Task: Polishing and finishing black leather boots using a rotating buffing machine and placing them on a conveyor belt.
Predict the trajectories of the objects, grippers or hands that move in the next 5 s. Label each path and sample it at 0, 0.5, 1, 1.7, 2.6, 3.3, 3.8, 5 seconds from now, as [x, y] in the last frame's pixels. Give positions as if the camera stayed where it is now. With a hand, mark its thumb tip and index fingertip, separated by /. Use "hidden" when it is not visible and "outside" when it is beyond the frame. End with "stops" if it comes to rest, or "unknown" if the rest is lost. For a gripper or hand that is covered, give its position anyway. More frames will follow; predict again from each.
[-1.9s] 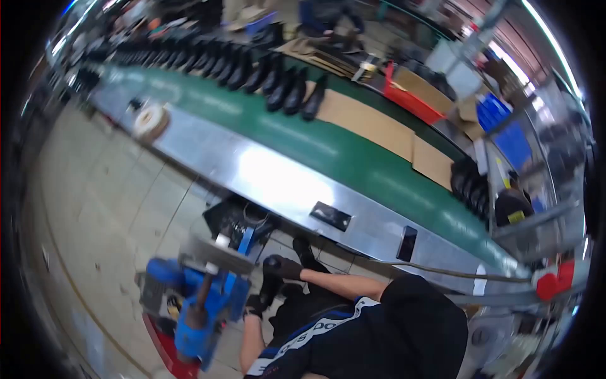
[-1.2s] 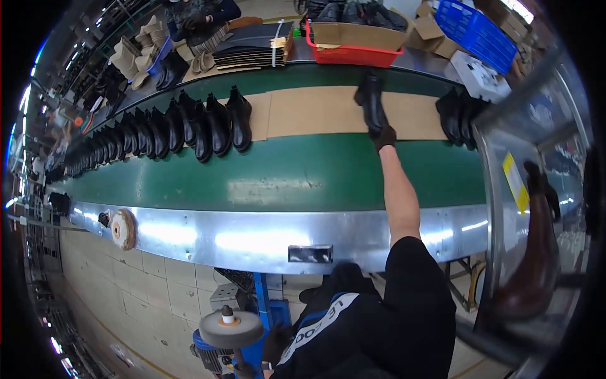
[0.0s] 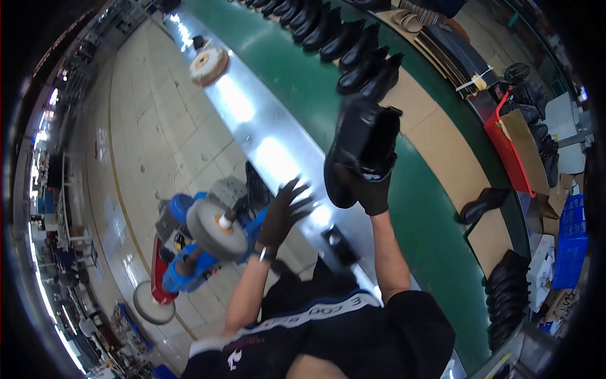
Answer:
black leather ankle boot: [362, 147] [225, 239] [160, 317] [165, 315] [168, 299] [173, 301] [176, 306] [209, 289]
black polishing wax block: [339, 246] [339, 241] [349, 223] [268, 248] [358, 213] [329, 227] [266, 250] [342, 214]
left hand: [289, 198]/[300, 184] [247, 238]/[258, 223] [178, 311]/[182, 302] [182, 312]/[196, 300] [180, 299]/[192, 291] [188, 300]/[202, 290] [193, 307]/[210, 300] [216, 285]/[234, 282]
right hand: [340, 169]/[365, 138] [332, 244]/[356, 208] [352, 238]/[367, 220] [272, 262]/[267, 228] [370, 211]/[359, 210] [332, 242]/[339, 213] [268, 263]/[274, 231] [339, 225]/[349, 203]

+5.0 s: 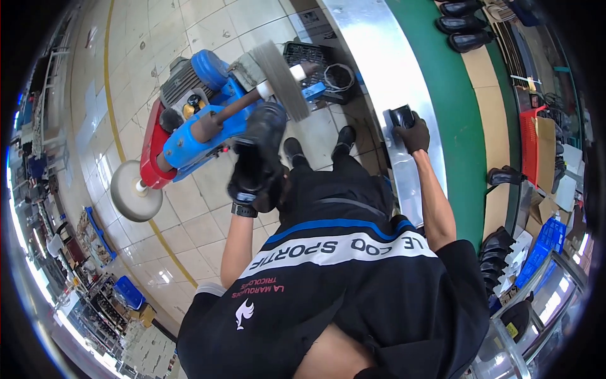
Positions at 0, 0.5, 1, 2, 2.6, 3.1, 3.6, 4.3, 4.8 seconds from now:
black leather ankle boot: [259, 156] [354, 193] [332, 157] [319, 164] [334, 154] [299, 143] [308, 140] [318, 148] [320, 144]
black polishing wax block: [402, 119] [412, 131] stops
left hand: [247, 160]/[272, 159] [333, 150]/[340, 163] [283, 120]/[311, 114] [295, 118]/[316, 123] [304, 122]/[319, 122] [255, 129]/[259, 128] [313, 94]/[309, 99] [299, 145]/[295, 136] [295, 115]/[309, 118]
right hand: [394, 129]/[407, 113] [395, 202]/[370, 159] [340, 190]/[341, 168] [322, 187]/[324, 144] [331, 179]/[338, 154] [329, 124]/[317, 134] [312, 155]/[315, 148] [322, 136]/[309, 140] [316, 134]/[305, 137]

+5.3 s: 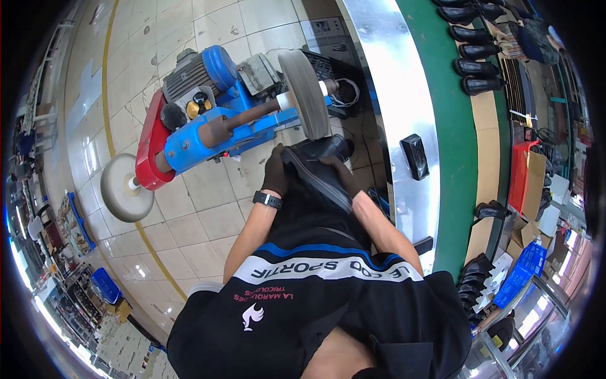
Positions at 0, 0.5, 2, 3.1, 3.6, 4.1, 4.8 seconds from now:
black leather ankle boot: [317, 171] [325, 157] [290, 139] [283, 124] [383, 169] [386, 168] [423, 166]
left hand: [284, 148]/[293, 144] [302, 148]/[300, 142] [379, 232]/[396, 231] [314, 143]/[323, 135] [309, 119]/[323, 109] [361, 168]/[378, 162] [411, 166]/[417, 160]
right hand: [326, 158]/[311, 164] [322, 189]/[344, 151] [313, 137]/[316, 128] [304, 136]/[321, 128] [411, 204]/[399, 205] [434, 218]/[421, 206] [430, 194]/[423, 181]

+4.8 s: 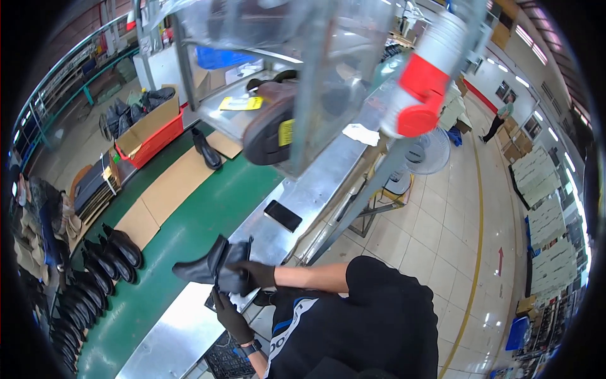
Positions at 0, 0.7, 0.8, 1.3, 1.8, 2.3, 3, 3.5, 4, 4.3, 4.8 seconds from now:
black leather ankle boot: [216, 265] [198, 152] [193, 149] [191, 188] [172, 198] [193, 157] stops
black leather ankle boot: [124, 246] [124, 246] [124, 246] [124, 246] [124, 246] [124, 246] [127, 252] [170, 247] [257, 301] [289, 324] [364, 292]
left hand: [225, 298]/[216, 290] [277, 357]/[267, 351] [274, 356]/[265, 351] [268, 362]/[273, 361] [285, 369]/[280, 370] [234, 341]/[238, 347] [128, 241]/[120, 246] [159, 259]/[175, 252] [232, 306]/[235, 290] [254, 317]/[249, 309] [327, 286]/[326, 282]
right hand: [230, 265]/[225, 273] [195, 158]/[201, 151] [191, 157]/[194, 147] [192, 150]/[198, 144] [194, 204]/[187, 184] [203, 170]/[211, 155] [241, 269]/[234, 253] [226, 248]/[227, 228] [267, 286]/[259, 291] [286, 312]/[289, 317] [351, 285]/[353, 289]

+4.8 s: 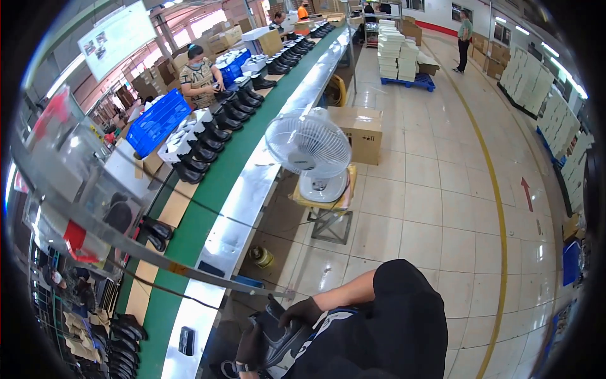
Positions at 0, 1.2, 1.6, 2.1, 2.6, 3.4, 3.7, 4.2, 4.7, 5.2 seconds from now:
black leather ankle boot: [279, 336] [424, 236] [431, 195] [396, 215] [346, 240] [249, 371] [243, 375] [260, 378] outside outside
left hand: [260, 329]/[264, 324] [328, 269]/[329, 270] [360, 270]/[359, 274] [443, 315]/[444, 311] [379, 345]/[381, 339] outside outside outside outside [264, 348]/[255, 339]
right hand: [281, 327]/[285, 330] [418, 247]/[423, 237] [429, 202]/[433, 195] [385, 204]/[371, 205] [351, 241]/[335, 236] [258, 366]/[260, 365] [246, 363]/[254, 364] outside outside outside

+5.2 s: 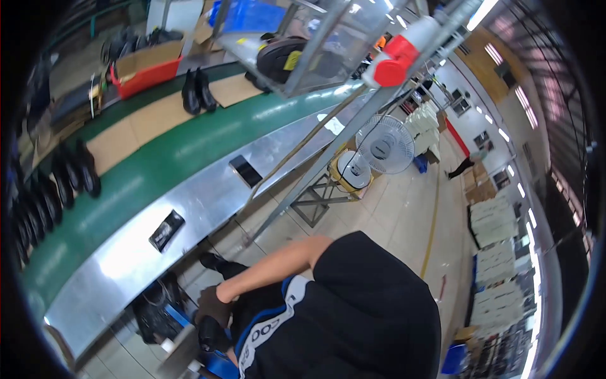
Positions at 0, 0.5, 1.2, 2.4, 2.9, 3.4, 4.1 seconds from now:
black leather ankle boot: [212, 334] [210, 307] [205, 292] [219, 335] [212, 320] [205, 300] [214, 317]
left hand: [237, 279]/[230, 265] [209, 322]/[197, 319] [204, 307]/[196, 307] [206, 366]/[203, 365] [175, 287]/[172, 285] [210, 338]/[206, 337] [207, 340]/[205, 336]
right hand: [226, 328]/[202, 328] [219, 307]/[211, 317] [201, 302]/[200, 305] [211, 309]/[218, 312] [223, 324]/[216, 323] [196, 295]/[204, 307] [203, 328]/[214, 333]

